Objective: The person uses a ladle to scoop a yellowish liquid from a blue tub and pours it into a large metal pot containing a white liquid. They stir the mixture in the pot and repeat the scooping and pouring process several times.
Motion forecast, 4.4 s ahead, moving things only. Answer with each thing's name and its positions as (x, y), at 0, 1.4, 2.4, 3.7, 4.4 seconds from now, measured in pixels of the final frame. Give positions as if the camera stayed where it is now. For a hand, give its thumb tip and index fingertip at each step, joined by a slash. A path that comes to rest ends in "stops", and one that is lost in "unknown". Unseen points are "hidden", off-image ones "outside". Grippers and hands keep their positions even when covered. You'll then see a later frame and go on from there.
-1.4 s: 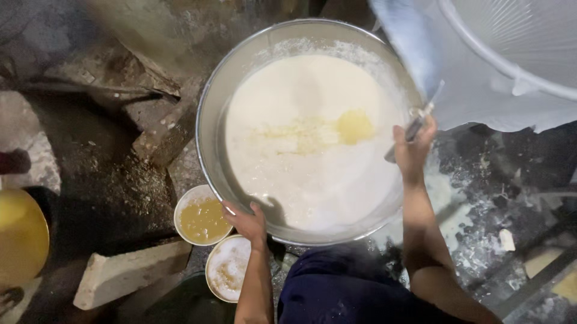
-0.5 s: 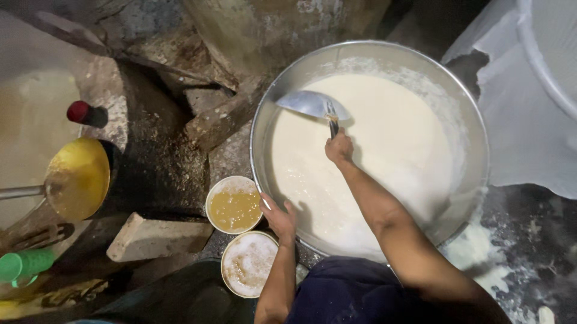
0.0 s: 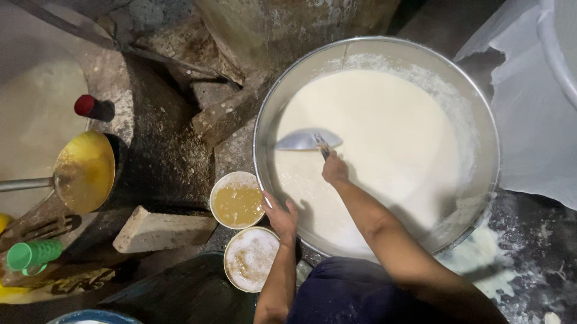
large metal ladle with black handle: (310, 140) (399, 203) (353, 101) (319, 139) (349, 139)
left hand: (289, 201)/(261, 191) (285, 204)/(257, 194) (298, 187)/(275, 177) (295, 202)/(270, 196) (296, 205)/(274, 193)
right hand: (328, 162)/(333, 152) (422, 214)/(425, 215) (362, 129)/(373, 125) (347, 139)/(346, 141) (382, 150)/(382, 150)

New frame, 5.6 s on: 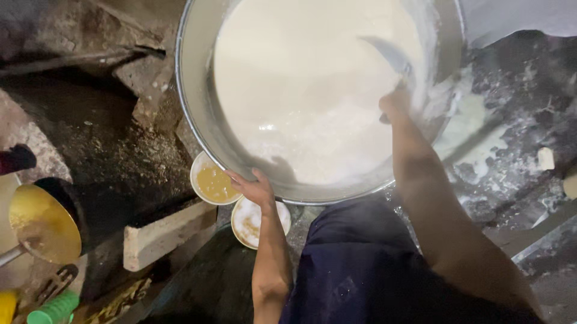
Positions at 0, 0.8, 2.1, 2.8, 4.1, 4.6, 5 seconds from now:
large metal ladle with black handle: (390, 56) (364, 99) (254, 132) (301, 169) (470, 176) (467, 108) (390, 54)
left hand: (254, 169)/(222, 171) (252, 172)/(221, 173) (242, 178)/(208, 180) (248, 197)/(210, 189) (253, 197)/(221, 196) (253, 193)/(223, 192) (255, 192)/(224, 192)
right hand: (382, 95)/(401, 81) (352, 134)/(359, 126) (283, 146)/(285, 134) (336, 181)/(337, 170) outside outside (415, 109)/(430, 94)

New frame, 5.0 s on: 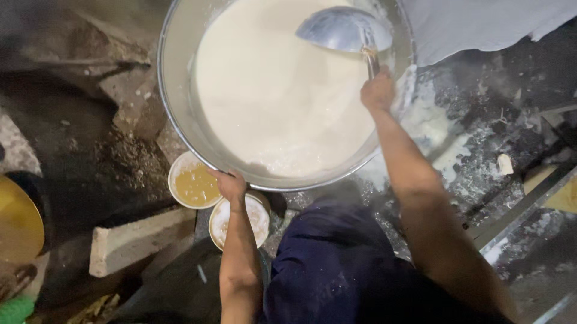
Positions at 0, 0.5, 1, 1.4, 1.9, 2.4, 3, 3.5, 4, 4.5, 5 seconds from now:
large metal ladle with black handle: (346, 31) (349, 83) (338, 93) (310, 85) (262, 83) (244, 112) (279, 143) (333, 147) (370, 136) (432, 105) (298, 48)
right hand: (372, 80)/(384, 66) (343, 116)/(349, 116) (329, 123)/(334, 122) (308, 116)/(314, 116) (280, 108)/(284, 93) (271, 127)/(255, 104) (310, 160)/(295, 143) (363, 154)/(366, 147) (419, 134)/(422, 133) (518, 100)/(520, 84) (369, 102)/(371, 98)

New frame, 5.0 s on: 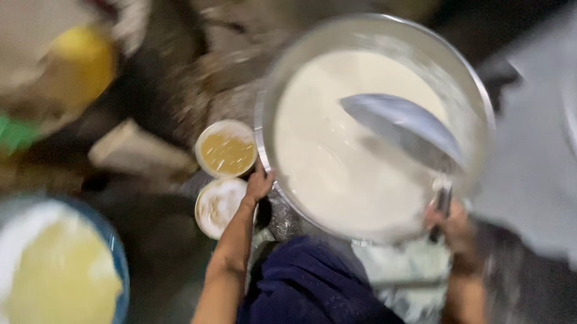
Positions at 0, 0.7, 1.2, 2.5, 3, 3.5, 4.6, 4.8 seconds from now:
large metal ladle with black handle: (404, 131) (114, 138) (8, 224) (161, 190) (336, 122) (352, 117) (444, 166) (483, 159)
left hand: (275, 169)/(257, 151) (161, 313)/outside outside outside (200, 257)/(187, 256) (259, 191)/(242, 179) (267, 194)/(245, 176) (267, 193)/(248, 177)
right hand: (427, 212)/(430, 210) (169, 188)/(168, 184) (72, 233)/(79, 224) (214, 232)/(220, 230) (350, 173)/(354, 175) (335, 156)/(339, 155) (417, 204)/(427, 204) (456, 199)/(472, 202)

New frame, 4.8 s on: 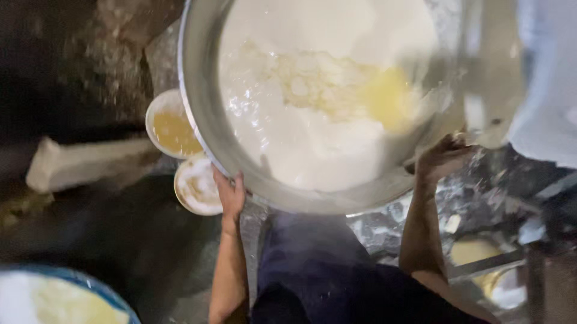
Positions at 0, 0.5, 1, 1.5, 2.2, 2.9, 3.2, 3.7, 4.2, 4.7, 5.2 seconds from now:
large metal ladle with black handle: (489, 76) (190, 69) outside (109, 286) (69, 271) (255, 82) (312, 55) (304, 49) (315, 58) (408, 76) (471, 15)
left hand: (241, 173)/(214, 160) (155, 259)/(136, 264) (122, 321)/outside outside outside (171, 217)/(147, 222) (232, 157)/(201, 141) (233, 156)/(202, 146) (228, 160)/(199, 148) (230, 151)/(198, 138) (202, 178)/(163, 175)
right hand: (453, 132)/(472, 132) (225, 131)/(228, 123) (62, 252)/(56, 246) (136, 271)/(142, 266) (134, 263)/(136, 258) (300, 135)/(306, 138) (323, 117)/(327, 118) (301, 110)/(305, 107) (306, 115)/(309, 115) (374, 125)/(378, 124) (406, 80)/(415, 77)

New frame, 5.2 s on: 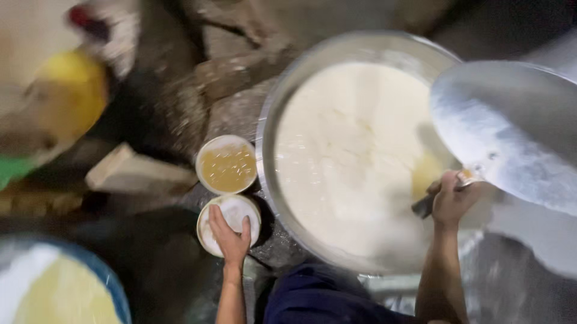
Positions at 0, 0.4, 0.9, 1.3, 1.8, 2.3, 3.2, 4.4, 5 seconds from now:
large metal ladle with black handle: (507, 133) (162, 126) (28, 260) (93, 321) (80, 307) (214, 187) (349, 140) (457, 189) (388, 109)
left hand: (247, 218)/(215, 205) outside outside outside outside outside (263, 202)/(237, 185) (267, 188)/(245, 170) (278, 173)/(259, 157)
right hand: (449, 172)/(457, 171) (202, 210)/(205, 205) (90, 270)/(92, 261) (139, 319)/(143, 314) (140, 322)/(146, 313) (262, 240)/(269, 241) (335, 188)/(339, 188) (419, 221)/(428, 224) (389, 171)/(413, 166)

